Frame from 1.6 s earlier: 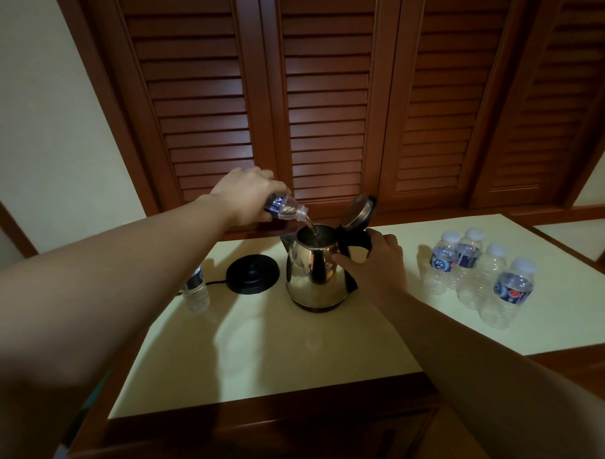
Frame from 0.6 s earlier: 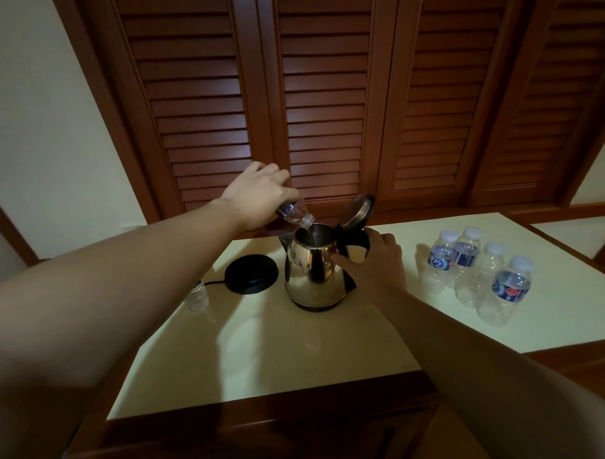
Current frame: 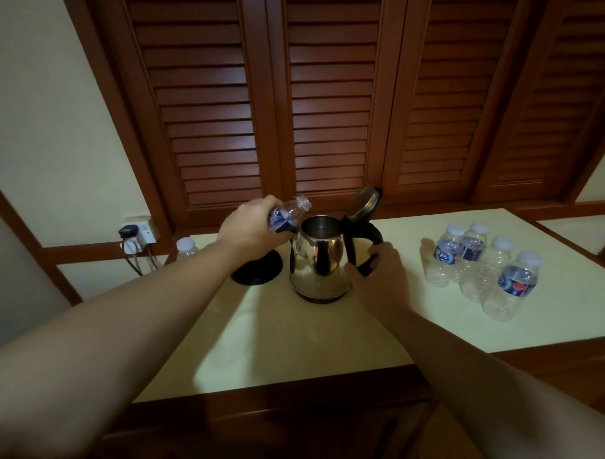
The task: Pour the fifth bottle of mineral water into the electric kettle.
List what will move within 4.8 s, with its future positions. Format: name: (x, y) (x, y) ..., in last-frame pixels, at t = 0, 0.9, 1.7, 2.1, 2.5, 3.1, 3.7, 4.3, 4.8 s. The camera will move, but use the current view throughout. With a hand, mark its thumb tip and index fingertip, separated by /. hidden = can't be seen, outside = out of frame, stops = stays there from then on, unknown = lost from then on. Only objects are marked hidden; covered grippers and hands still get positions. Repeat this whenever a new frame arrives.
small clear water bottle with blue label: (278, 221) (267, 305) (281, 306) (286, 310) (293, 311) (301, 298) (346, 292) (415, 292) (457, 276)
white plastic bottle cap: hidden (305, 281) (312, 293) (315, 299) (324, 301) (330, 289) (355, 272) (424, 262) (468, 248)
left hand: (292, 234)/(282, 210) (280, 318)/(275, 283) (296, 320)/(295, 285) (300, 324)/(302, 290) (308, 330)/(312, 297) (314, 317)/(319, 281) (359, 309)/(348, 282) (424, 302)/(410, 279) (465, 289)/(444, 268)
right hand: (347, 266)/(367, 255) (304, 281)/(302, 272) (312, 294)/(312, 288) (314, 298)/(318, 297) (324, 310)/(320, 293) (333, 295)/(329, 280) (383, 306)/(389, 297) (455, 335)/(456, 321) (459, 338)/(461, 319)

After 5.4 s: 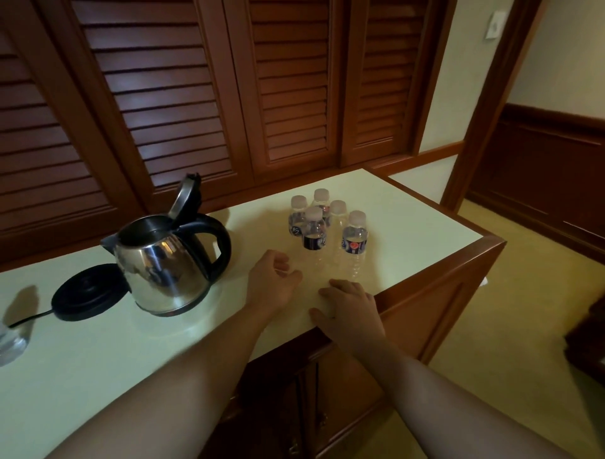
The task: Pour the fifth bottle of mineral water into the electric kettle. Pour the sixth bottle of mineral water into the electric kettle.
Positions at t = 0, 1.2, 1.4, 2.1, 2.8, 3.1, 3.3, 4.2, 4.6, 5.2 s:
small clear water bottle with blue label: (9, 344) (9, 344) outside (75, 345) (82, 346) (85, 345) (83, 345) (81, 343) (81, 317) (81, 235)
white plastic bottle cap: outside outside outside (29, 323) outside (9, 331) (2, 330) hidden hidden hidden
left hand: (299, 273)/(289, 262) outside (1, 324)/outside (74, 365)/(51, 354) (74, 370)/(59, 349) (78, 369)/(62, 354) (77, 370)/(58, 351) (83, 362)/(46, 344) (84, 337)/(53, 319) (88, 260)/(65, 228)
right hand: (312, 307)/(318, 287) (97, 381)/(114, 339) (98, 379)/(113, 337) (97, 326)/(109, 341) outside/(10, 333) (23, 328)/outside outside (148, 359)/(159, 327) (198, 317)/(229, 285) (199, 315)/(228, 282)

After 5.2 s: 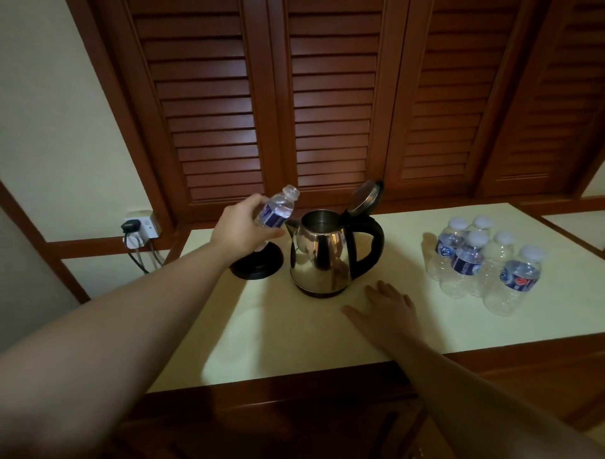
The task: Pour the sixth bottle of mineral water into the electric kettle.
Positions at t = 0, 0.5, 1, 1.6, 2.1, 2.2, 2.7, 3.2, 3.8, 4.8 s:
small clear water bottle with blue label: (273, 215) (277, 211) (277, 210) (278, 208) (281, 208) (282, 208) (282, 202) (288, 202) (291, 202) (258, 280)
left hand: (285, 235)/(274, 207) (276, 231)/(277, 200) (272, 225)/(279, 197) (273, 220)/(281, 190) (277, 223)/(287, 191) (277, 223)/(288, 189) (276, 216)/(288, 181) (276, 214)/(285, 182) (281, 212)/(293, 182) (265, 297)/(250, 280)
right hand: (347, 304)/(367, 283) (348, 304)/(367, 283) (349, 303)/(367, 284) (349, 304)/(368, 284) (350, 303)/(368, 284) (350, 304)/(368, 284) (351, 303)/(369, 284) (351, 303)/(368, 285) (351, 304)/(369, 285) (299, 315)/(306, 313)

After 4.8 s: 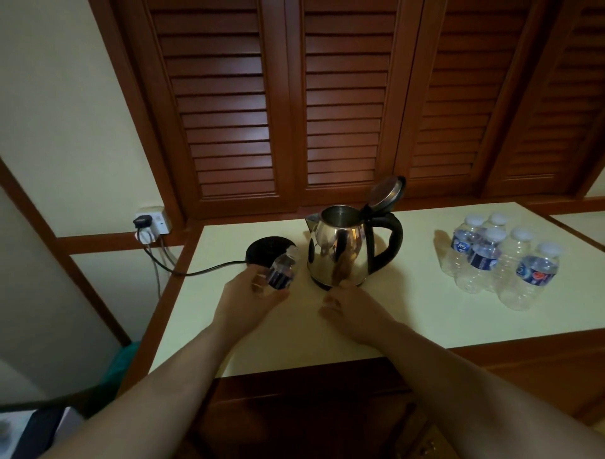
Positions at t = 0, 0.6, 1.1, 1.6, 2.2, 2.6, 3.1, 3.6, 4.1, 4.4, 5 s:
small clear water bottle with blue label: (280, 274) (298, 291) (312, 295) (322, 288) (346, 289) (370, 287) (421, 284) (464, 291) (496, 289) (503, 284) (503, 279)
white plastic bottle cap: hidden (332, 279) (341, 281) (355, 277) (381, 278) (404, 272) (435, 257) (481, 262) (516, 261) (522, 256) (522, 252)
left hand: (287, 290)/(271, 274) (301, 310)/(296, 277) (314, 312)/(311, 287) (323, 305)/(320, 280) (350, 305)/(346, 278) (374, 306)/(365, 279) (426, 303)/(420, 279) (412, 318)/(405, 297) (411, 318)/(409, 308) (413, 320)/(407, 311) (406, 317)/(402, 295)
right hand: (320, 308)/(325, 307) (331, 276)/(328, 268) (343, 281)/(335, 264) (353, 281)/(350, 272) (374, 273)/(385, 289) (401, 281)/(398, 264) (474, 318)/(475, 313) (445, 312)/(469, 292) (472, 303)/(508, 300) (478, 299)/(515, 294) (450, 297)/(483, 310)

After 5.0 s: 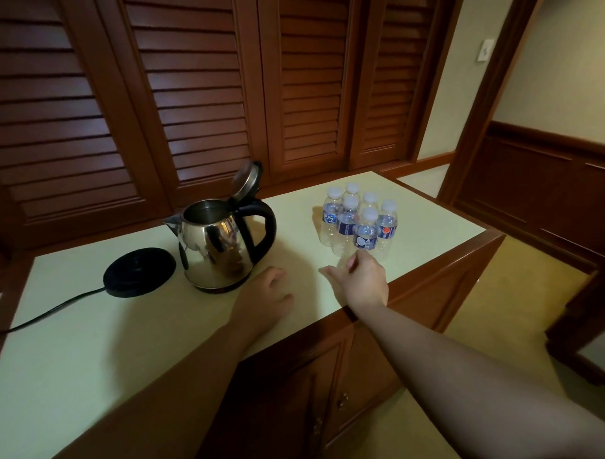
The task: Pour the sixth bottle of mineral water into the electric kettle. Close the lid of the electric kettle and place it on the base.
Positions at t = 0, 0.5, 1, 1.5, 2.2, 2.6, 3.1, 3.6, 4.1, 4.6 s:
stainless steel electric kettle: (214, 245) (214, 245) (214, 245) (214, 247) (217, 246) (205, 238) (131, 229) (125, 239) (125, 243) (121, 258)
round black kettle base: (140, 272) (140, 272) (140, 272) (140, 272) (140, 272) (140, 272) (140, 272) (140, 272) (138, 285) (132, 304)
left hand: (292, 296)/(286, 276) (199, 265)/(190, 257) (197, 251)/(175, 235) (205, 250)/(202, 250) (216, 258)/(182, 218) (204, 245)/(175, 214) (127, 235)/(87, 203) (115, 244)/(74, 215) (117, 250)/(74, 220) (107, 263)/(75, 233)
right hand: (325, 267)/(351, 271) (257, 220)/(283, 203) (214, 195)/(234, 169) (188, 219)/(194, 197) (227, 237)/(248, 206) (217, 228)/(255, 183) (138, 218)/(180, 175) (134, 226)/(173, 179) (125, 226)/(170, 189) (128, 236)/(148, 194)

